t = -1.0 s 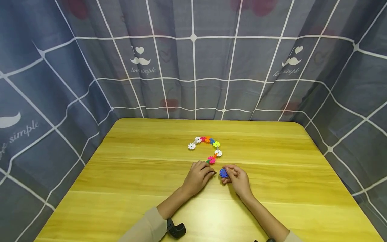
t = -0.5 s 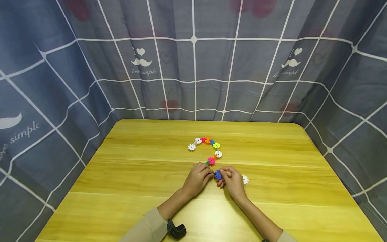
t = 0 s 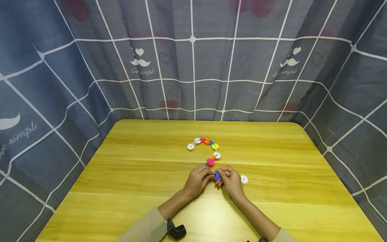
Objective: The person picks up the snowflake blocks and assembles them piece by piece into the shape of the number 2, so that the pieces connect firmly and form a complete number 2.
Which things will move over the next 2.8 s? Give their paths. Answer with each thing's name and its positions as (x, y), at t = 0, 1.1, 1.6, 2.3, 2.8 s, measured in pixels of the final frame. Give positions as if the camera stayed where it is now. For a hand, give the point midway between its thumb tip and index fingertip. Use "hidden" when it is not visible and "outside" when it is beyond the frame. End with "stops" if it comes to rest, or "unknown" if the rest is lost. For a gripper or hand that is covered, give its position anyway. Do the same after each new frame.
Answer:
white snowflake block: (244, 179) (232, 176) (221, 174) (223, 174) (223, 170)
left hand: (213, 177) (216, 177) (216, 177) (203, 172) (192, 172)
right hand: (218, 173) (233, 177) (223, 177) (222, 175) (224, 173)

